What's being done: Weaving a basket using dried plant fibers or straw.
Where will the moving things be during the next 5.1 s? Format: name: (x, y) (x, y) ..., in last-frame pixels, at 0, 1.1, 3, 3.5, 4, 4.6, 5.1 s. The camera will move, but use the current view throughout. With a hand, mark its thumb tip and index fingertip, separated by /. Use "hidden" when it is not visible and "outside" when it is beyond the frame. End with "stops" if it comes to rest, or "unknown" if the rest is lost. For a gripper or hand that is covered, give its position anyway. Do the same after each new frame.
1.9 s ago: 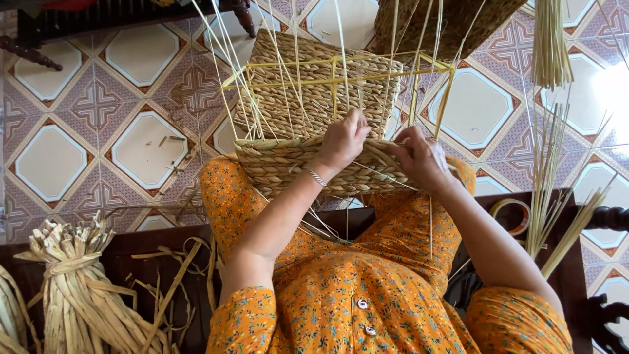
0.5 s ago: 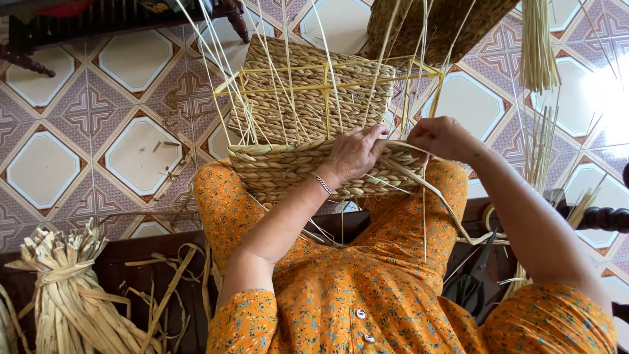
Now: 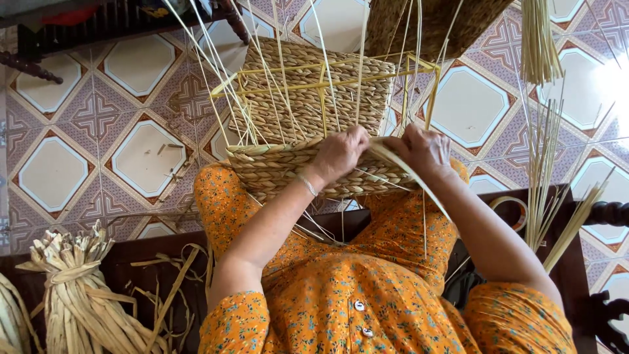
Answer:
partly woven basket with yellow frame: (310, 159) (328, 155) hidden hidden hidden (350, 136) (351, 133)
tied bundle of dried fibers: (81, 300) (81, 300) outside outside outside (130, 350) (123, 346)
left hand: (368, 138)/(361, 141) (161, 274)/(134, 271) (220, 317)/(198, 308) (179, 319)/(134, 306) (222, 288)/(200, 289) (208, 237)/(203, 233) (199, 239)/(199, 238)
right hand: (387, 141)/(409, 146) (411, 136)/(423, 145) unknown

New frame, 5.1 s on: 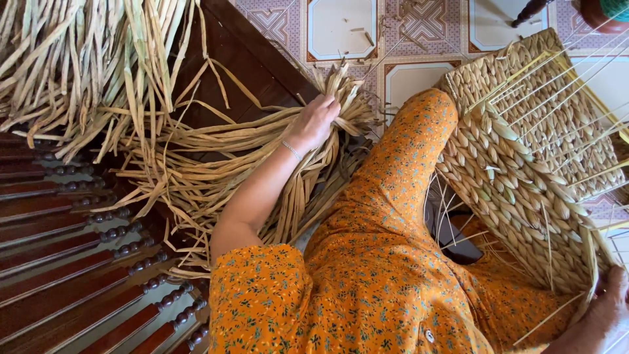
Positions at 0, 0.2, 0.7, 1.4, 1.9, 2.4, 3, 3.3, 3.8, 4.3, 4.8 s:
partly woven basket with yellow frame: (519, 182) (521, 182) (517, 184) (518, 182) (518, 184) (514, 189) (520, 188) (512, 184) (511, 184) (503, 181) (503, 181)
tied bundle of dried fibers: (275, 148) (278, 147) (281, 157) (279, 155) (284, 155) (287, 155) (290, 156) (277, 151) (268, 156) (268, 161) (258, 163)
left hand: (330, 116)/(332, 115) (328, 116)/(335, 118) (329, 123)/(332, 119) (322, 121)/(324, 120) (322, 116)/(323, 113) (294, 66)/(296, 68) (311, 93)/(308, 87) (340, 133)/(339, 129) (327, 132)/(306, 82) (313, 130)/(283, 75) (301, 141)/(267, 83)
right hand: (617, 280)/(610, 270) (617, 282)/(613, 273) (614, 283)/(612, 277) (614, 281)/(608, 274) (613, 283)/(608, 285) (612, 284)/(605, 283) (622, 281)/(610, 279) (605, 280)/(598, 283) (604, 283)/(600, 285) (489, 194)/(508, 179) (379, 149)/(384, 154)

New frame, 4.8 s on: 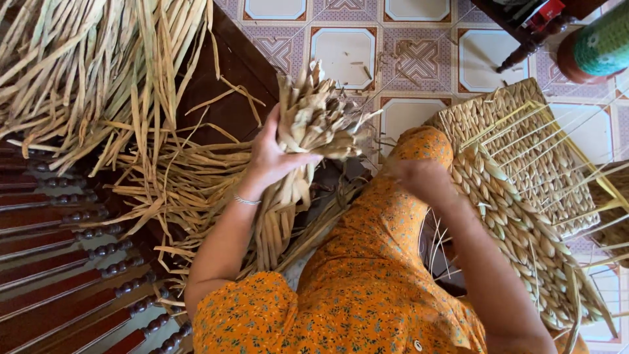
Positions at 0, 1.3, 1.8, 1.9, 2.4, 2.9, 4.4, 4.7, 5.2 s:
partly woven basket with yellow frame: (511, 214) (511, 214) (511, 214) (511, 214) (511, 214) (515, 184) (523, 191) (515, 190) (518, 188)
tied bundle of dried fibers: (280, 182) (276, 169) (278, 165) (274, 174) (297, 134) stops
long dried fiber strand: hidden (407, 110) (619, 192) outside outside outside outside outside outside
left hand: (316, 159)/(285, 102) (321, 138)/(310, 100) (312, 137)/(316, 100) (312, 140)/(310, 108) (404, 118)/(407, 120) (624, 239)/(627, 237) (595, 241)/(620, 249) (599, 270)/(586, 247) outside
right hand: (391, 167)/(395, 172) (448, 101)/(445, 103) outside unknown

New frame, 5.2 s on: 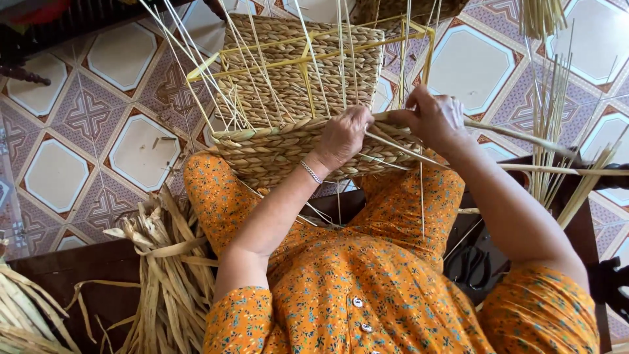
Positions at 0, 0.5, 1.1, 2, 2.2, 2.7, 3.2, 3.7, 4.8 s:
long dried fiber strand: (511, 134) (508, 142) (530, 98) (537, 126) (527, 180) (551, 160) (549, 86) (538, 114) (521, 128)
left hand: (366, 114)/(367, 118) (365, 98)/(356, 61) (375, 142)/(385, 125) (381, 112)/(372, 107) (383, 103)/(376, 88) (394, 103)/(394, 97) (412, 132)/(390, 127) (395, 120)/(387, 119) (393, 111)/(397, 107)
right hand: (391, 115)/(410, 108) (403, 141)/(414, 115) (405, 120)/(403, 111) (398, 115)/(417, 123) (406, 121)/(417, 131) (422, 134)/(433, 132) (436, 93)/(444, 98) (407, 116)/(424, 114) (454, 109)/(467, 107)

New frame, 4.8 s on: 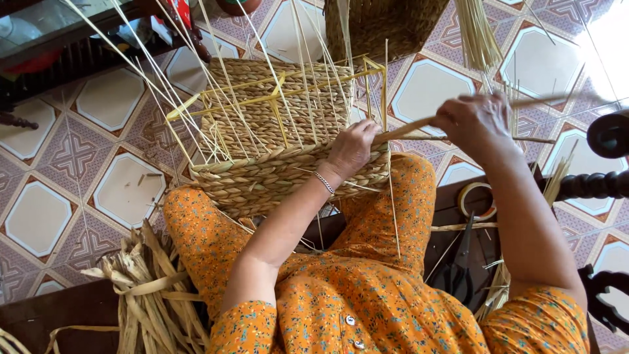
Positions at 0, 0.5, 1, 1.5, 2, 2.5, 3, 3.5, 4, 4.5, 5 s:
long dried fiber strand: (491, 139) (482, 147) (476, 161) (461, 171) (416, 159) (430, 158) (488, 163) (487, 115) (436, 95) (374, 71) (356, 108)
left hand: (374, 130)/(377, 126) (375, 124)/(365, 110) (372, 128)/(363, 108) (372, 136)/(376, 141) (377, 129)/(379, 120) (372, 125)/(374, 108) (398, 134)/(390, 110) (366, 115)/(373, 117) (376, 137)/(380, 131) (376, 112)/(361, 88) (347, 138)/(342, 131)
right hand: (429, 125)/(441, 123) (397, 107)/(398, 107) (391, 123)/(385, 119) (383, 111)/(374, 106) (426, 104)/(418, 108) (482, 114)/(464, 117) (444, 80)/(428, 86) (396, 137)/(402, 140) (392, 120)/(390, 115) (392, 108)/(379, 120) (378, 115)/(382, 104)

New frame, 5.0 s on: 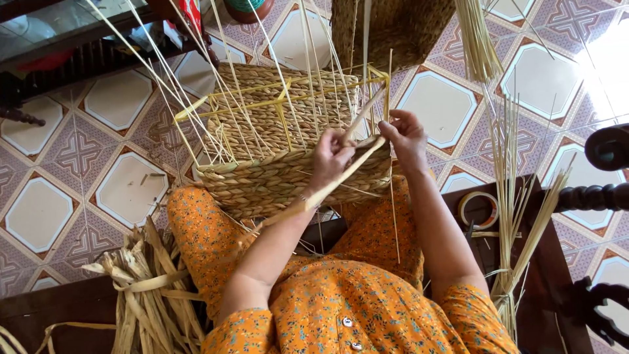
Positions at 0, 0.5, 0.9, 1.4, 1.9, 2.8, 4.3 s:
partly woven basket with yellow frame: (290, 169) (287, 172) (289, 175) (289, 174) (286, 174) (286, 175) (279, 177)
long dried fiber strand: (362, 116) (308, 153) (316, 131) (325, 103) (334, 74) (313, 113) hidden
left hand: (351, 146)/(347, 139) (329, 153)/(325, 153) (364, 175)/(364, 176) (361, 123)/(361, 126) (339, 147)/(334, 127) (343, 137)/(345, 138) (320, 150)/(320, 145)
right hand: (383, 124)/(387, 114) (376, 142)/(373, 134) (377, 136)/(377, 132) (377, 134)/(377, 133) (374, 139)/(370, 142) (360, 140)/(357, 136) (350, 138)/(345, 131)

